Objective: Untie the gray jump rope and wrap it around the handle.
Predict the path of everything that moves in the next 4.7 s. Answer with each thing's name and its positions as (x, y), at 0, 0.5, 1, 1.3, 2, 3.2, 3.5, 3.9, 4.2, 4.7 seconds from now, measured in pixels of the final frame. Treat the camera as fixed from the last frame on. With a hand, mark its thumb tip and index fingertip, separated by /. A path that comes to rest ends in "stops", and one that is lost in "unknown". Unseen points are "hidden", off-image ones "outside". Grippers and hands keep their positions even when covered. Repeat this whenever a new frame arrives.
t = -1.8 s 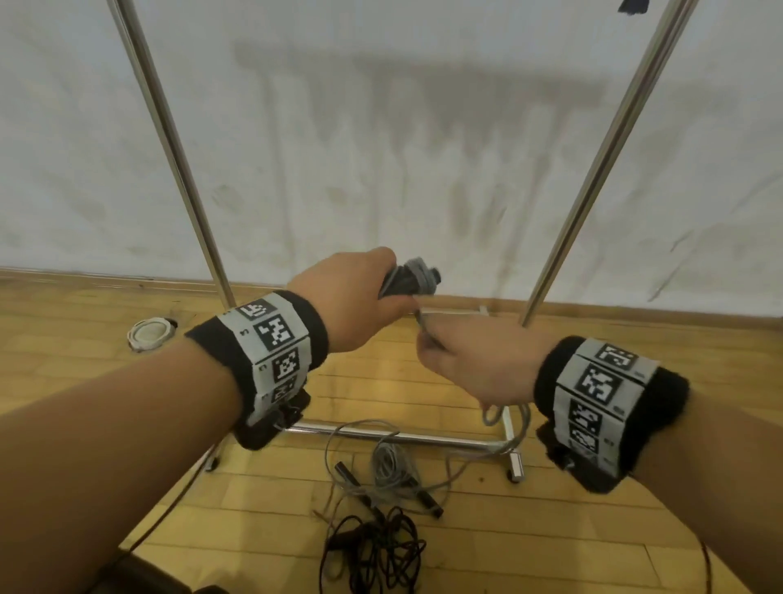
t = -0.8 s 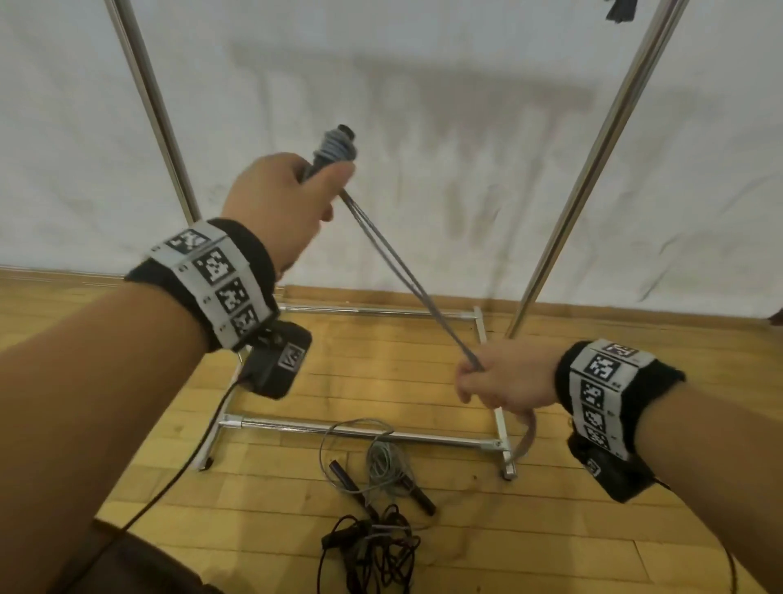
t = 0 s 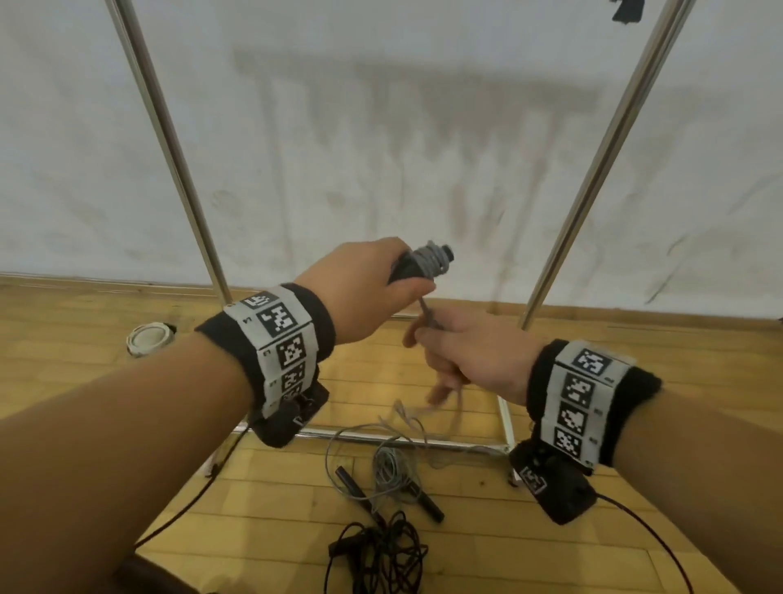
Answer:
gray jump rope with black handles: (422, 263) (471, 372) (425, 356) (460, 370) (416, 290) (409, 321) (399, 299) (399, 317) (426, 395) (436, 395)
left hand: (432, 281)/(412, 276) (438, 384)/(439, 378) (409, 338)/(413, 345) (444, 362)/(454, 333) (457, 300)/(451, 314) (396, 356)/(387, 362) (389, 327)/(389, 325) (448, 294)/(419, 339) (411, 422)/(403, 418) (463, 432)/(432, 433)
right hand: (418, 330)/(407, 343) (448, 318)/(460, 319) (428, 364)/(443, 376) (452, 336)/(455, 332) (430, 286)/(418, 311) (425, 301)/(442, 326) (409, 317)/(424, 346) (447, 358)/(460, 381) (422, 363)/(451, 365) (434, 387)/(442, 391)

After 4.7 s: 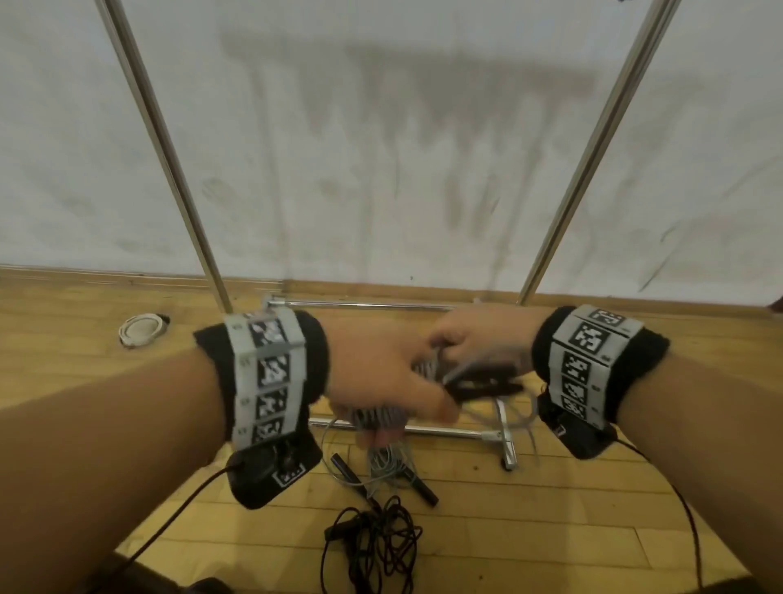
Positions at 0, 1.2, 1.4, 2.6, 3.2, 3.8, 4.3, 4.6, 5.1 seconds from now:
gray jump rope with black handles: (428, 380) (379, 296) (420, 379) (387, 305) (387, 306) (396, 288) (394, 314) (378, 302) (391, 274)
left hand: (454, 415)/(424, 416) (410, 299)/(411, 291) (459, 398)/(434, 406) (406, 258)/(412, 282) (399, 251)/(408, 284) (412, 271)/(411, 291) (420, 294)/(413, 317) (397, 270)/(394, 292) (396, 250)/(403, 269)
right hand: (426, 372)/(434, 376) (434, 329)/(445, 354) (437, 345)/(439, 354) (453, 287)/(450, 268) (440, 267)/(428, 252) (437, 264)/(425, 247) (435, 262)/(423, 268) (449, 242)/(443, 249) (433, 249)/(411, 249)

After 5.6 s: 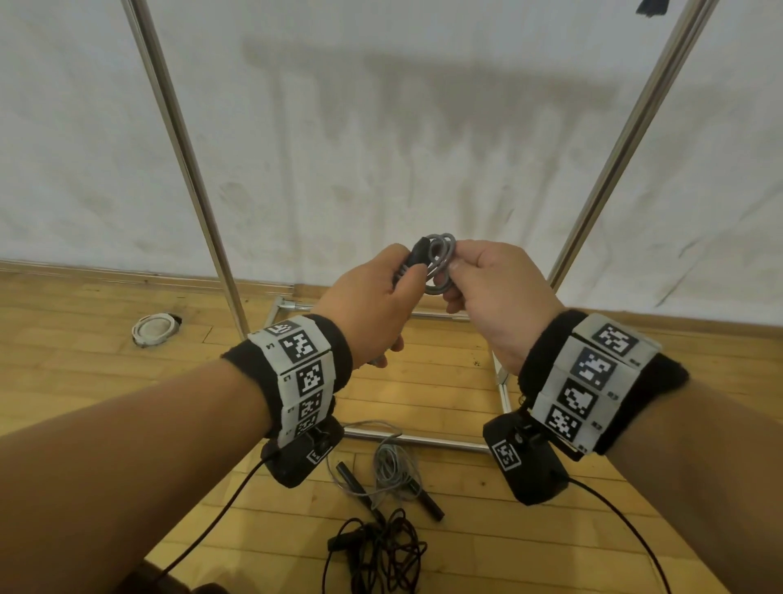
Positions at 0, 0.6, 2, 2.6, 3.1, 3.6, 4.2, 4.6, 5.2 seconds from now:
gray jump rope with black handles: (418, 267) (429, 269) (423, 293) (403, 303) (406, 354) (406, 334) (431, 256) (437, 110) outside
left hand: (423, 267)/(421, 285) (425, 271)/(420, 291) (428, 302)/(408, 307) (434, 318)/(406, 314) (450, 291)/(435, 309) (445, 284)/(426, 287) (475, 75)/(455, 71) outside outside
right hand: (453, 261)/(422, 267) (456, 259)/(449, 249) (466, 238)/(475, 275) (434, 226)/(441, 269) (465, 206)/(446, 224) (455, 227)/(444, 243) (457, 36)/(459, 53) outside outside

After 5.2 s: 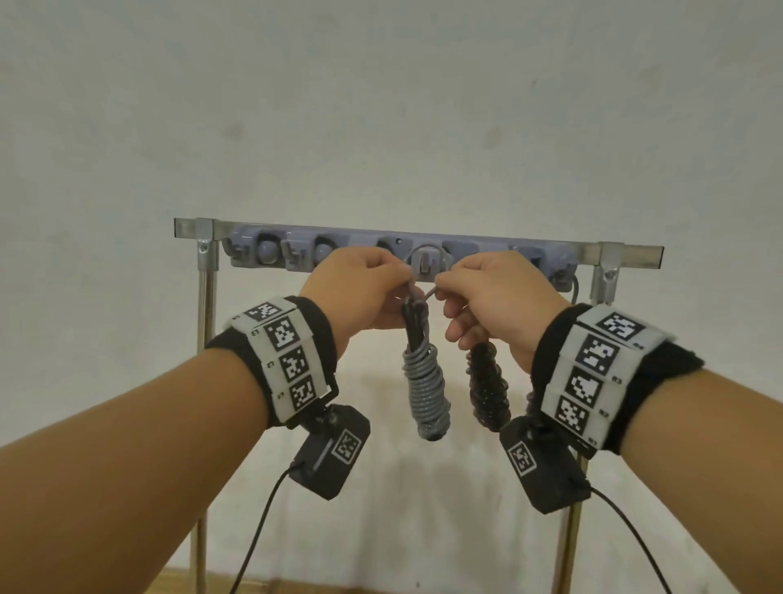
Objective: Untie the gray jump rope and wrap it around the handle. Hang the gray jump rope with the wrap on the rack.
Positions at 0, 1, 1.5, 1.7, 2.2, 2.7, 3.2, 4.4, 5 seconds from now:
left hand: (405, 272)/(410, 283) (368, 512)/(372, 519) outside outside outside outside outside outside outside
right hand: (444, 282)/(436, 298) (423, 547)/(435, 568) outside outside outside outside outside outside outside

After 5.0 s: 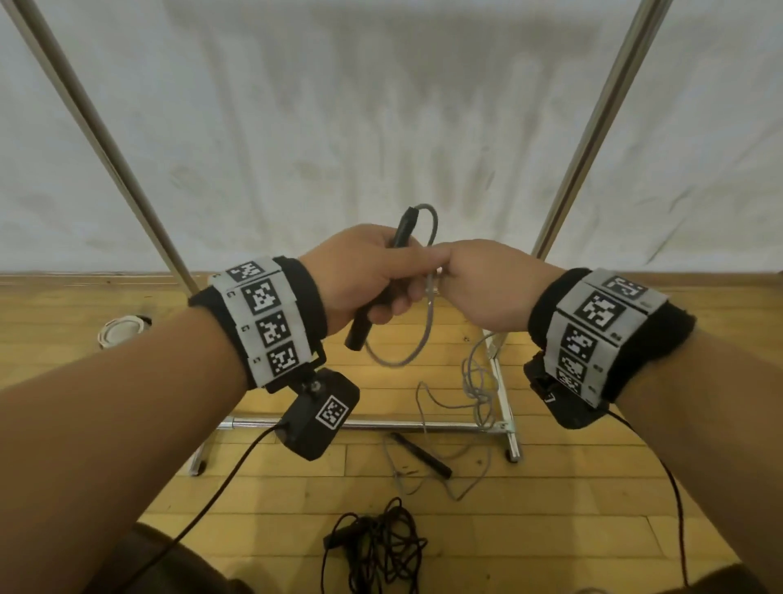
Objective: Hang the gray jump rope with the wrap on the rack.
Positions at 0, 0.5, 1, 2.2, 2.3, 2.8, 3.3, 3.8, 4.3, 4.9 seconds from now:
gray jump rope with black handles: (410, 306) (329, 251) (386, 341) (424, 334) (419, 322) (385, 345) (385, 346) (321, 298) (378, 320) (414, 323)
left hand: (441, 251)/(430, 278) (164, 180)/(173, 180) (414, 275)/(420, 277) (393, 256)/(389, 270) (358, 225)/(356, 243) (262, 238)/(266, 236) (390, 217)/(381, 245) (200, 208)/(207, 227) (399, 276)/(378, 275) (406, 306)/(397, 322)
right hand: (441, 274)/(431, 292) (558, 365)/(555, 373) (426, 267)/(416, 283) (429, 284)/(435, 297) (455, 301)/(464, 312) (537, 300)/(534, 316) (438, 259)/(447, 276) (558, 329)/(571, 348) (449, 245)/(440, 266) (592, 159)/(574, 166)

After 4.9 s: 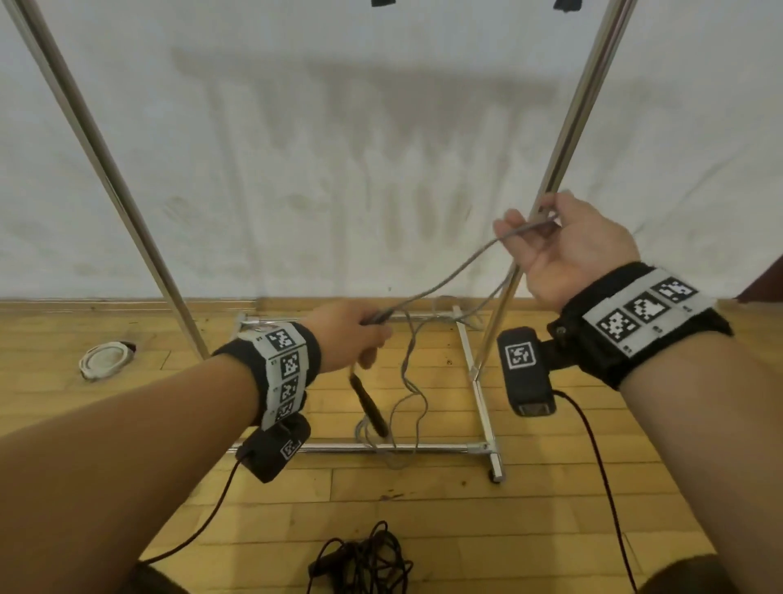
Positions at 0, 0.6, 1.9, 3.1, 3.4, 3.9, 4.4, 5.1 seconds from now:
gray jump rope with black handles: (398, 343) (403, 358) (253, 204) (394, 252) (409, 229) (476, 314) (338, 341) (503, 295)
left hand: (391, 327)/(383, 342) (422, 304)/(404, 324) (243, 121)/(257, 145) (334, 234)/(346, 230) (411, 287)/(422, 286) (245, 349)/(232, 364) (337, 330)/(323, 346) (147, 383)/(123, 392)
right hand: (547, 201)/(532, 205) (414, 311)/(408, 311) (413, 321)/(414, 334) (384, 267)/(380, 273) (402, 221)/(403, 253) (605, 268)/(610, 274) (333, 326)/(339, 334) (571, 276)/(572, 278)

